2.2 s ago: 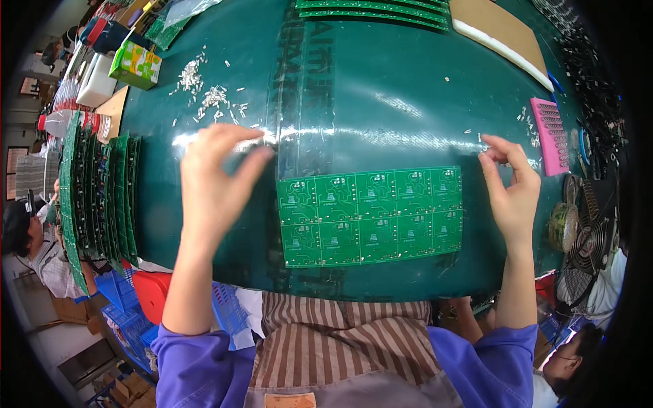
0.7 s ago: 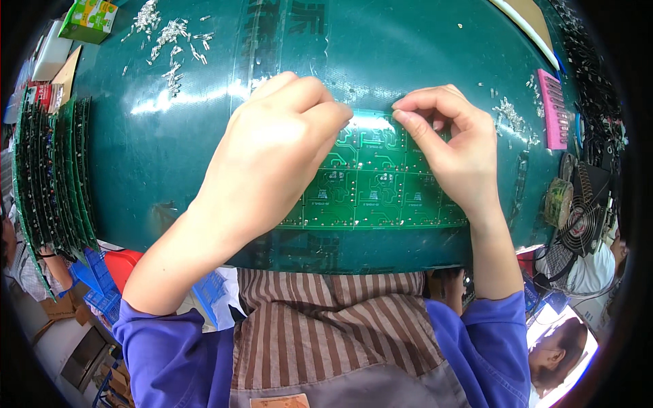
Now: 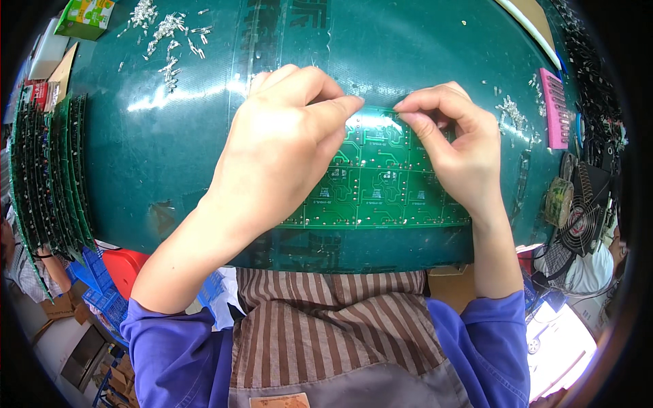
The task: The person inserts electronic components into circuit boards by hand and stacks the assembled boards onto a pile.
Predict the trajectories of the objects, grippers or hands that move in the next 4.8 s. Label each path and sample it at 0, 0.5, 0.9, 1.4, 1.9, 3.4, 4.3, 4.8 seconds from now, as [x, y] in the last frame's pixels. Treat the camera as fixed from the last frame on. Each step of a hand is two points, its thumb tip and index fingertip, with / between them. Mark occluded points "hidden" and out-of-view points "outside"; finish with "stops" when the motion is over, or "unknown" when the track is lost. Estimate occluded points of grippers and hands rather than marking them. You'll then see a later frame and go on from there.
left hand: [335, 117]/[357, 102] [336, 118]/[357, 104] [333, 116]/[351, 108] [324, 110]/[330, 101] [326, 106]/[323, 97] [315, 111]/[335, 107] [189, 62]/[187, 54] [198, 56]/[189, 56]
right hand: [405, 115]/[400, 108] [406, 116]/[404, 110] [406, 122]/[403, 111] [482, 87]/[487, 81] [472, 101]/[467, 93] [437, 119]/[437, 115] [448, 124]/[445, 117] [447, 122]/[442, 114]

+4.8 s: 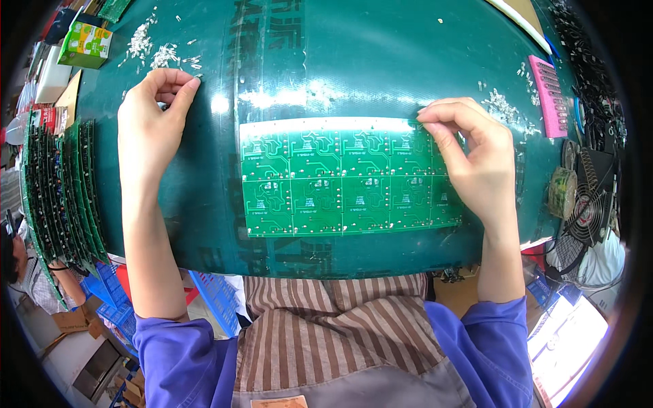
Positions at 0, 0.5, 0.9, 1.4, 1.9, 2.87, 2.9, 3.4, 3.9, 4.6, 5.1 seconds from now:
left hand: [193, 83]/[186, 83] [249, 128]/[247, 111] [260, 141]/[269, 122] [262, 145]/[272, 129] [257, 136]/[262, 121] [260, 129]/[263, 120] [259, 130]/[263, 120] [256, 131]/[259, 124] [255, 129]/[261, 122] [257, 138]/[264, 123] [252, 140]/[263, 117]
right hand: [432, 124]/[425, 117] [433, 124]/[428, 119] [434, 124]/[430, 119] [431, 129]/[427, 124] [482, 87]/[488, 83] [463, 126]/[464, 121] [463, 126]/[464, 120] [462, 124]/[460, 118] [463, 130]/[462, 126] [456, 127]/[455, 123] [454, 126]/[454, 121]

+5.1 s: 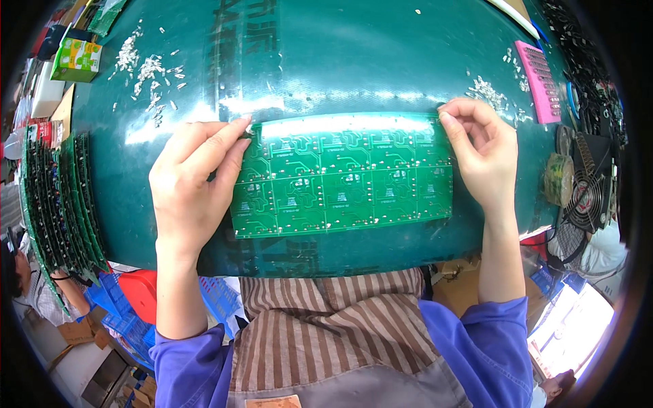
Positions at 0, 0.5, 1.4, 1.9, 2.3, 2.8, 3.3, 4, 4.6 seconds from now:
left hand: [237, 144]/[245, 121] [161, 126]/[157, 114] [176, 108]/[170, 105] [193, 144]/[191, 133] [237, 177]/[238, 157] [296, 179]/[312, 165] [302, 183]/[313, 172] [307, 192]/[320, 183] [304, 188]/[312, 180]
right hand: [440, 118]/[440, 113] [451, 126]/[449, 118] [470, 75]/[472, 70] [462, 75]/[466, 69] [419, 142]/[420, 133] [375, 167]/[377, 166] [373, 164]/[375, 165] [365, 173]/[371, 175] [408, 163]/[404, 150]

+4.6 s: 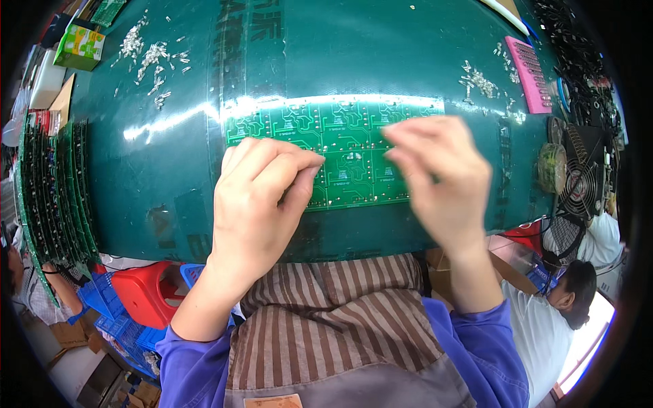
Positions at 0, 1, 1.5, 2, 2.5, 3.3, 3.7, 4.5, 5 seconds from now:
left hand: [304, 169]/[312, 159] [291, 161]/[293, 153] [297, 161]/[302, 154] [302, 163]/[306, 158] [263, 140]/[266, 127] [190, 92]/[189, 90] [172, 103]/[175, 94] [224, 168]/[224, 162] [255, 168]/[253, 165]
right hand: [406, 145]/[402, 131] [469, 128]/[467, 122] [416, 152]/[414, 148] [413, 151]/[418, 144] [415, 154]/[418, 150] [434, 154]/[434, 154] [412, 150]/[412, 146] [407, 154]/[413, 152] [429, 148]/[428, 137]

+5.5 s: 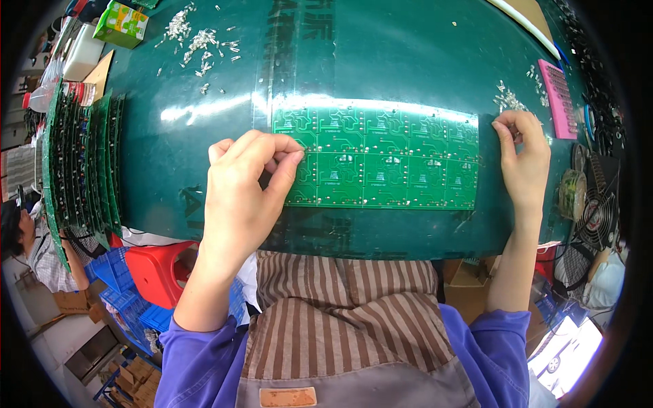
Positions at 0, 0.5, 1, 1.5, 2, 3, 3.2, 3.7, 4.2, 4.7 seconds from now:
left hand: [294, 158]/[293, 154] [290, 156]/[291, 152] [286, 153]/[293, 150] [287, 153]/[293, 150] [283, 158]/[293, 155] [285, 162]/[298, 152] [283, 161]/[295, 149] [290, 160]/[296, 151] [287, 158]/[291, 151] [286, 160]/[299, 142]
right hand: [499, 122]/[503, 117] [507, 150]/[507, 146] [489, 172]/[488, 164] [482, 175]/[481, 169] [479, 172]/[478, 166] [474, 166]/[476, 164] [472, 164]/[474, 162] [477, 168]/[478, 167] [471, 170]/[475, 163] [470, 171]/[476, 162]

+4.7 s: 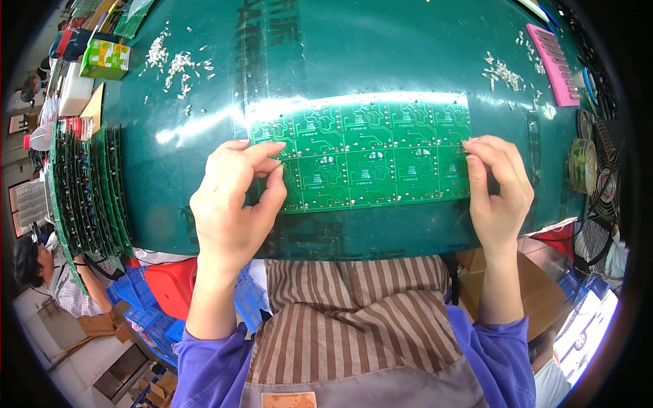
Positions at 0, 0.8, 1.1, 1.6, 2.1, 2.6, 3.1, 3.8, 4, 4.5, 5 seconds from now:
green circuit board panel: [369, 150] [369, 150] [369, 150] [340, 82] outside outside outside outside outside stops
green circuit board panel: [56, 204] [56, 204] [56, 204] [56, 204] [56, 204] [56, 204] [56, 204] [71, 200] [67, 199] [282, 171] [369, 174]
left hand: [272, 169]/[279, 150] [274, 167]/[281, 155] [276, 173]/[285, 163] [123, 187]/[113, 175] [72, 213]/[66, 208] [70, 226]/[65, 220] [56, 242]/[52, 235] [87, 229]/[58, 213] [81, 232]/[42, 217] [275, 237]/[264, 98] [373, 237]/[403, 162]
right hand: [468, 154]/[472, 145] [465, 159]/[471, 137] [419, 204]/[415, 99] [413, 135]/[351, 19] unknown

